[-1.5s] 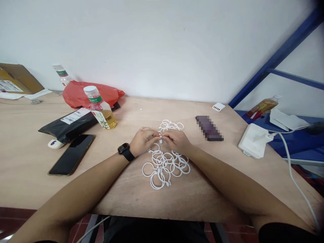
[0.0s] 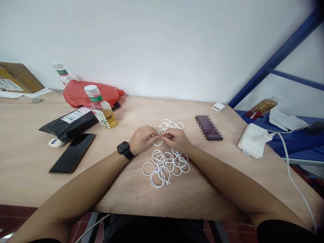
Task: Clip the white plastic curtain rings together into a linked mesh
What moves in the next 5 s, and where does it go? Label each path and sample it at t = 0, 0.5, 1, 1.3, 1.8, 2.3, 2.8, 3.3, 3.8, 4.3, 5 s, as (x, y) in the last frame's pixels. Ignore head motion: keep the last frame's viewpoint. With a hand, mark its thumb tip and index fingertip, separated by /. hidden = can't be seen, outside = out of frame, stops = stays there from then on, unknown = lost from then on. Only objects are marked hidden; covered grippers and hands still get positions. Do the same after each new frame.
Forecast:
white plastic curtain ring: (158, 140) (160, 132) (159, 135) (160, 137) (161, 136) hidden hidden hidden hidden hidden hidden
white plastic curtain ring: hidden hidden hidden hidden (176, 152) (176, 147) (164, 139) (160, 138) (161, 138) (166, 130) hidden
right hand: (162, 137)/(161, 138) (162, 137)/(161, 138) (160, 142)/(159, 142) (162, 136)/(160, 135) (163, 134)/(160, 134) (173, 139)/(180, 141) (164, 135)/(164, 138) (163, 136)/(159, 136) (164, 136)/(159, 137) (171, 128)/(167, 127) (167, 134)/(163, 133)

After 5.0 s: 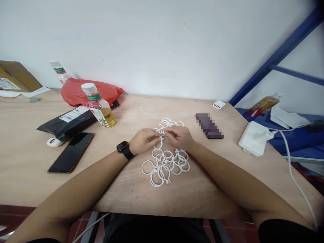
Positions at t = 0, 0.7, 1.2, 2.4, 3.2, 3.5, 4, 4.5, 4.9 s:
white plastic curtain ring: hidden hidden hidden (183, 146) (161, 135) (161, 136) (161, 136) (170, 129) hidden
white plastic curtain ring: hidden hidden hidden (157, 154) (157, 154) (157, 154) (157, 154) (158, 154) (157, 141)
left hand: (160, 139)/(162, 139) (162, 139)/(162, 136) (161, 137)/(162, 136) (158, 132)/(159, 130) (160, 135)/(160, 133) (160, 136)/(160, 135) (160, 135)/(159, 134) (158, 153)/(162, 152) (158, 137)/(159, 137)
right hand: (166, 133)/(163, 131) (164, 135)/(162, 137) (163, 136)/(162, 136) (178, 143)/(184, 142) (163, 134)/(157, 132) (163, 134)/(158, 135) (161, 135)/(159, 133) (169, 128)/(165, 125) (167, 133)/(163, 132)

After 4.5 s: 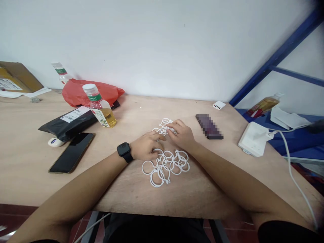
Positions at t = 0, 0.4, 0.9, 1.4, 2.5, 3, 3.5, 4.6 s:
white plastic curtain ring: (158, 154) (158, 141) (158, 136) (161, 138) hidden hidden hidden hidden
white plastic curtain ring: hidden hidden hidden hidden (168, 143) (167, 136) (160, 149) (162, 137)
left hand: (158, 153)/(162, 153) (158, 137)/(159, 137) (157, 132)/(159, 130) (160, 136)/(161, 135) (163, 156)/(165, 157) (161, 153)/(165, 152) (164, 154)/(168, 149) (162, 140)/(159, 139)
right hand: (169, 128)/(165, 126) (167, 134)/(163, 133) (164, 138)/(161, 136) (164, 136)/(161, 135) (168, 130)/(166, 130) (166, 135)/(163, 133) (169, 129)/(167, 129) (168, 135)/(166, 134)

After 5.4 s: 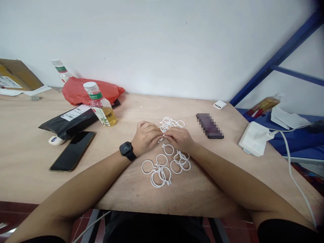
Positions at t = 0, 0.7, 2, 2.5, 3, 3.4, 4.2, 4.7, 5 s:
white plastic curtain ring: (163, 137) (169, 131) hidden hidden hidden hidden hidden hidden hidden
white plastic curtain ring: (169, 149) (169, 149) (163, 138) (167, 137) (172, 132) hidden hidden hidden hidden
white plastic curtain ring: (161, 160) (161, 160) (161, 160) (161, 160) (162, 161) (160, 141) (162, 133) (164, 137) (164, 137)
left hand: (163, 136)/(163, 135) (163, 147)/(164, 145) (163, 137)/(162, 137) (163, 136)/(163, 132) (163, 155)/(163, 153) (157, 136)/(156, 138) (160, 133)/(160, 128) (162, 137)/(163, 135) (162, 136)/(163, 135)
right hand: (165, 136)/(163, 136) (169, 130)/(166, 129) (166, 137)/(163, 138) (166, 136)/(164, 134) (172, 124)/(173, 125) (170, 132)/(169, 130) (167, 136)/(164, 135) stops

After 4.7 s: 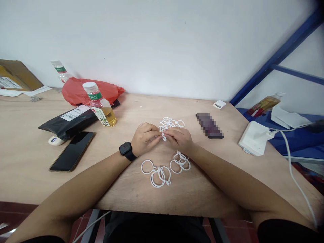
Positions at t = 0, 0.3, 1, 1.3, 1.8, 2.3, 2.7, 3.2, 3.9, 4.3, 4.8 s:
white plastic curtain ring: (147, 167) (147, 167) (147, 166) (158, 150) (161, 138) (163, 136) hidden hidden hidden hidden hidden
white plastic curtain ring: hidden hidden hidden hidden hidden hidden hidden (177, 155) (173, 148) (170, 148) (175, 151)
white plastic curtain ring: hidden hidden hidden hidden hidden hidden hidden (178, 159) (175, 154) (171, 154) (169, 148)
left hand: (161, 137)/(163, 135) (161, 136)/(162, 135) (152, 161)/(152, 157) (158, 145)/(157, 146) (161, 136)/(162, 134) (162, 134)/(162, 133) (175, 155)/(181, 151) (171, 154)/(177, 154) (166, 147)/(170, 147) (164, 148)/(167, 149) (163, 145)/(165, 146)
right hand: (166, 135)/(162, 134) (165, 135)/(162, 135) (172, 126)/(169, 125) (170, 130)/(168, 130) (165, 137)/(164, 137) (165, 134)/(164, 134) (167, 130)/(166, 128) (169, 128)/(167, 128) (170, 129)/(167, 129) (170, 139)/(172, 140) (177, 147)/(177, 149)

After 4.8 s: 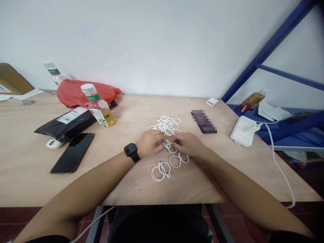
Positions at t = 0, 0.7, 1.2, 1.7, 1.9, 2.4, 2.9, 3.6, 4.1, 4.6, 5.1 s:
white plastic curtain ring: (173, 147) (178, 137) (169, 140) (168, 134) (168, 134) (162, 133) hidden hidden hidden hidden hidden
white plastic curtain ring: (168, 144) (166, 142) (167, 146) (167, 146) (167, 146) (166, 146) (169, 144) (168, 142) (168, 139) (177, 132) (179, 133)
left hand: (162, 142)/(164, 142) (160, 142)/(162, 142) (167, 140)/(169, 137) (167, 138)/(169, 135) (167, 138)/(168, 136) (159, 131)/(160, 129) (166, 141)/(167, 137) (169, 141)/(167, 139) (168, 140)/(168, 138) (170, 143)/(171, 140) (169, 141)/(170, 139)
right hand: (175, 143)/(175, 145) (181, 133)/(181, 135) (171, 136)/(169, 135) (170, 138)/(168, 137) (171, 138)/(168, 138) (165, 148)/(162, 142) (170, 141)/(169, 141) (170, 139)/(168, 141) (169, 140)/(167, 137) (180, 130)/(177, 128) (182, 152)/(184, 150)

